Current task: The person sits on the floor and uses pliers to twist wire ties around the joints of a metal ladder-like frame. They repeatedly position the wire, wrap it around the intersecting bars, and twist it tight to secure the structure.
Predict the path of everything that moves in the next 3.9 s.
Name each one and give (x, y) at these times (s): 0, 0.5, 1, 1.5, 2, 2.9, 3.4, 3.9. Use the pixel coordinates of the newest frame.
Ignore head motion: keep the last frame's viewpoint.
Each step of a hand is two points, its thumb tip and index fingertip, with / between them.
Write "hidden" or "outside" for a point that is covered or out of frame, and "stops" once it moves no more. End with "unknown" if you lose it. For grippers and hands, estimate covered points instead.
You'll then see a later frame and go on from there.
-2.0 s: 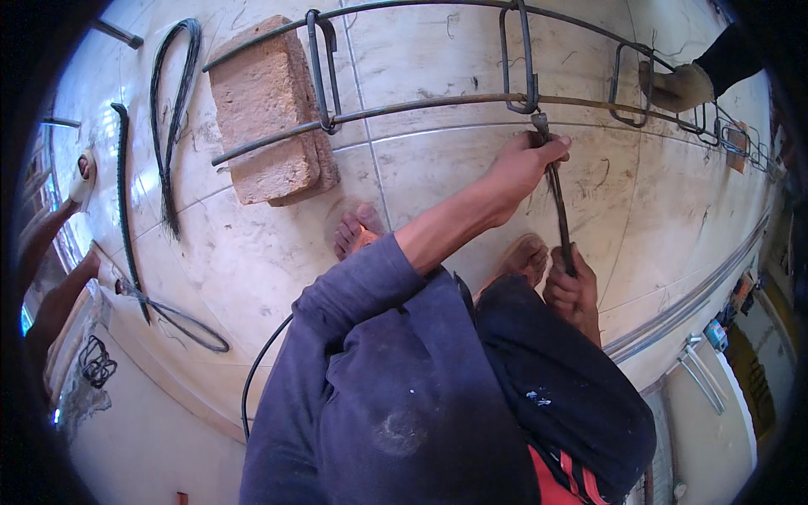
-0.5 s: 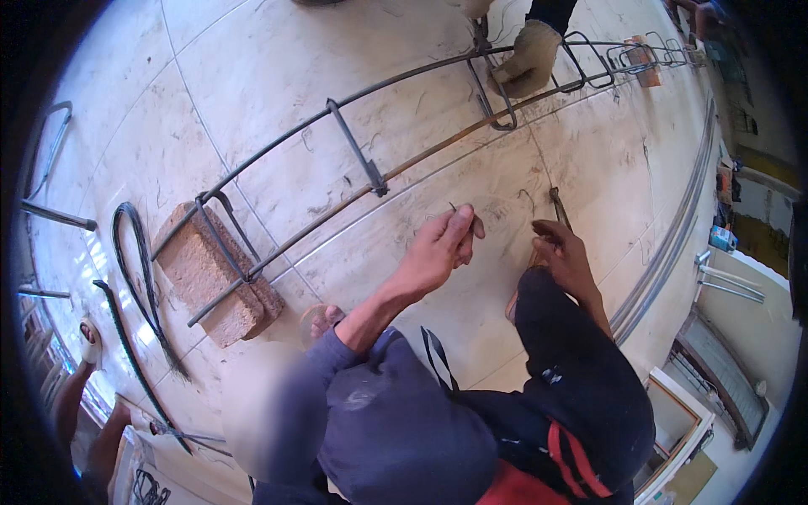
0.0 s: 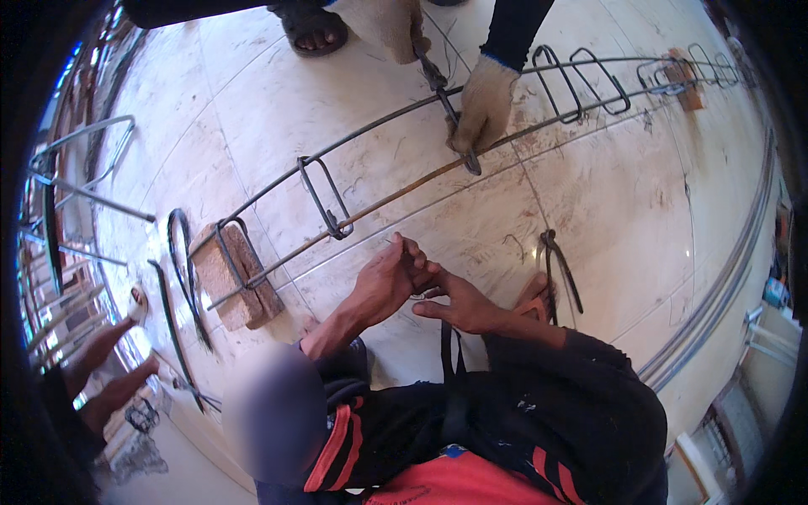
thin piece of tie wire: (418, 289) (427, 263) (478, 248) (455, 249) (463, 214) (527, 221) (492, 202) (493, 158)
left hand: (390, 232)/(412, 254) (359, 212)/(383, 241) (448, 180)/(458, 212) (405, 169)/(405, 207) (361, 145)/(372, 175) (478, 189)/(451, 156) (482, 184)/(456, 164) (486, 177)/(456, 167)
right hand: (413, 304)/(410, 281) (444, 272)/(426, 260) (477, 263)/(474, 244) (492, 244)/(457, 236) (507, 229)/(512, 239) (570, 206)/(565, 225) (505, 208)/(528, 207) (506, 153)/(496, 141)

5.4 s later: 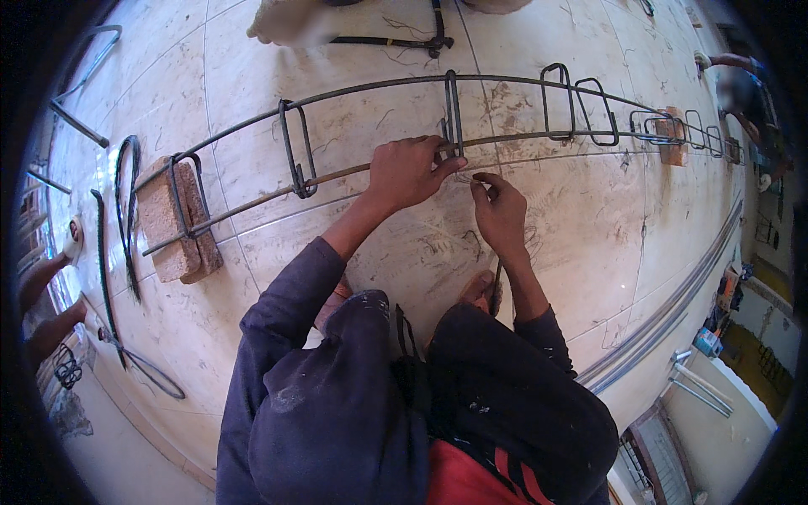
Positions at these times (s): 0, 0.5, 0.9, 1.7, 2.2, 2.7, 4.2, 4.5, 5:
thin piece of tie wire: (468, 178) (463, 177) (479, 144) (479, 128) (476, 144) (478, 147) (471, 171) (471, 170) (481, 185)
left hand: (463, 164)/(439, 153) (476, 159)/(447, 149) (472, 176)/(453, 151) (471, 153)/(451, 152) (472, 150)/(448, 155) (470, 148)/(448, 153) (463, 169)/(454, 146) (468, 184)/(459, 143) (468, 182)/(452, 143)
right hand: (476, 184)/(478, 177) (473, 191)/(478, 181) (494, 144)/(494, 131) (492, 160)/(478, 128) (481, 170)/(481, 134) (478, 182)/(478, 150) (485, 203)/(479, 174) (483, 198)/(474, 170) (493, 155)/(497, 146)

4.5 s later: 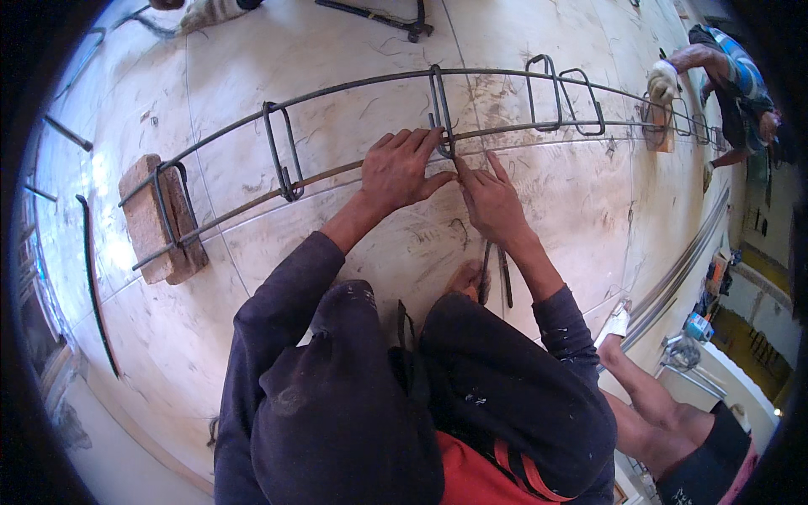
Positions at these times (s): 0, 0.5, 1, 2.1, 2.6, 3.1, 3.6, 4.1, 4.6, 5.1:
thin piece of tie wire: (454, 159) (466, 174) (466, 183) (468, 174) (457, 155) (457, 158) (459, 181) (456, 176) (461, 177) (467, 178)
left hand: (452, 173)/(441, 132) (452, 171)/(435, 132) (455, 156)/(437, 134) (455, 155)/(436, 137) (454, 153)/(434, 133) (455, 158)/(438, 137) (458, 178)/(446, 139) (463, 174)/(442, 137) (461, 175)/(452, 144) (474, 173)/(470, 146)
right hand: (467, 187)/(457, 159) (476, 144)/(480, 135) (496, 206)/(484, 199) (493, 171)/(496, 189) (581, 235)/(566, 236) (459, 185)/(462, 163) (458, 204)/(462, 182) (436, 212)/(456, 183) (447, 217)/(456, 187) (461, 210)/(461, 191)

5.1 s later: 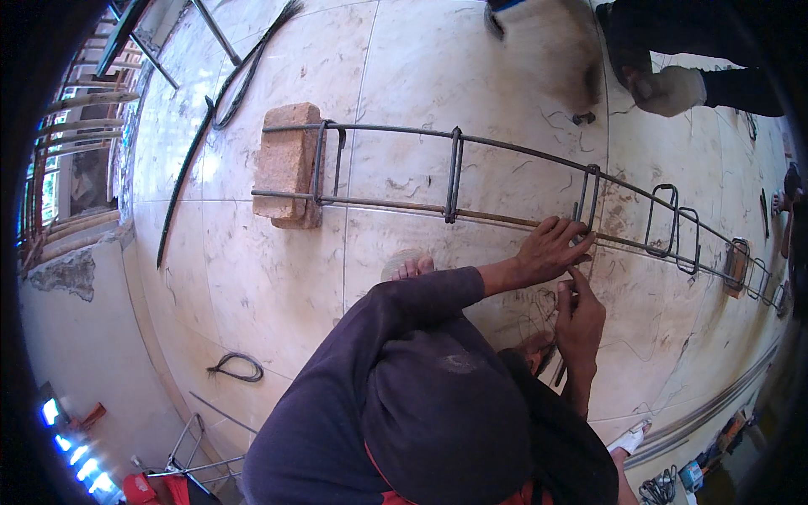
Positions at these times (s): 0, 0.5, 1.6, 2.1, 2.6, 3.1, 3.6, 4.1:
thin piece of tie wire: (581, 261) (598, 242) (592, 250) (581, 249) (575, 245) (575, 247) (571, 244) (563, 239)
left hand: (584, 258)/(590, 234) (576, 251)/(586, 234) (581, 244)/(583, 240) (531, 250)/(542, 234) (538, 251)/(551, 217) (568, 246)/(574, 215) (567, 240)/(567, 219) (555, 245)/(560, 218)
right hand: (565, 285)/(570, 269) (606, 258)/(611, 238) (573, 254)/(580, 251) (590, 243)/(578, 249) (548, 291)/(542, 291) (606, 303)/(625, 280) (582, 246)/(601, 203) (575, 241)/(584, 215)

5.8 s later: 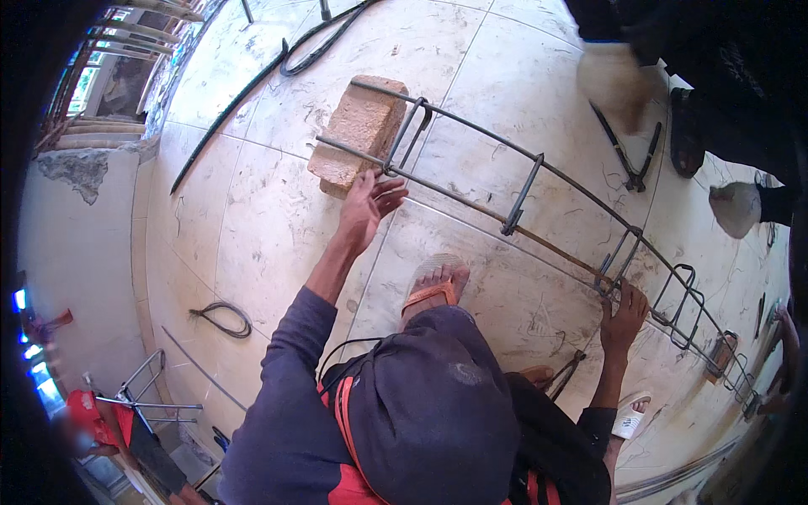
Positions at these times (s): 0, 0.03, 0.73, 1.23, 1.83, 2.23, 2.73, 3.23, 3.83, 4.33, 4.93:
stack of two red bricks: (357, 135) (357, 135) (365, 142) (378, 145) (381, 153) (383, 145) stops
left hand: (364, 173)/(383, 173) (363, 176)/(380, 176) (335, 119)/(353, 118) (354, 126)/(365, 121) (353, 138)/(365, 133) (306, 145)/(336, 138) (336, 148)/(338, 140) (473, 211)/(480, 175) (583, 289)/(589, 267) (590, 287)/(586, 272) (590, 286)/(590, 274)
right hand: (604, 300)/(624, 278) (604, 301)/(624, 278) (481, 246)/(480, 206) (457, 198)/(457, 193) (457, 206)/(459, 205) (458, 215)/(455, 207) (464, 223)/(461, 211) (636, 312)/(642, 292) (596, 302)/(614, 281) (595, 292)/(607, 278) (595, 294)/(611, 280)

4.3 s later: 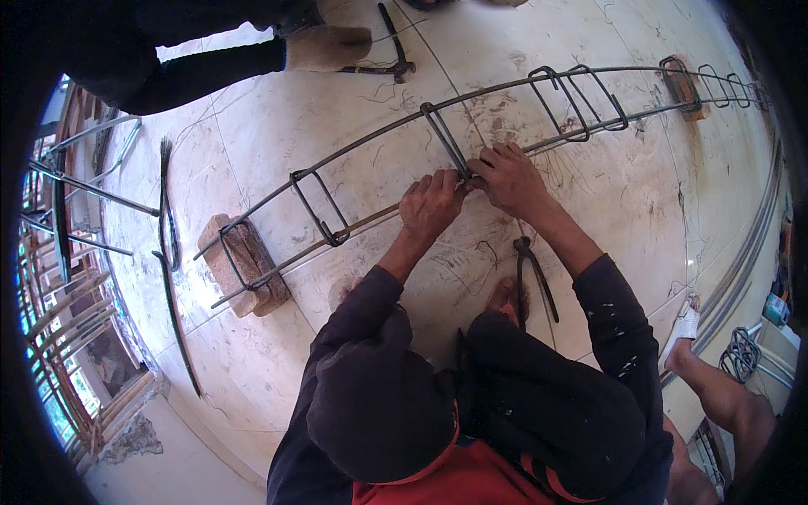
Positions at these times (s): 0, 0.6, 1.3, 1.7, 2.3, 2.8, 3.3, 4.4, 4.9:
long black pincer pliers: (532, 276) (532, 276) (533, 274) (543, 270) (556, 233) (521, 212) (517, 211) (505, 222) (493, 216)
thin piece of tie wire: (466, 183) (466, 184) (476, 181) (479, 179) (481, 177) (494, 174) (492, 170) (484, 174) (481, 169)
left hand: (468, 185)/(450, 179) (468, 184)/(452, 178) (479, 184)/(457, 179) (476, 180)/(459, 178) (476, 178)/(464, 177) (477, 176)/(471, 177) (477, 175)/(472, 175) (473, 180)/(466, 177) (461, 169)/(456, 168)
right hand: (478, 183)/(472, 162) (473, 188)/(470, 163) (521, 303)/(543, 284) (538, 292)/(550, 278) (575, 266)/(578, 243) (569, 265)/(550, 238) (559, 264)/(545, 235) (531, 260)/(531, 239) (497, 249)/(499, 229)

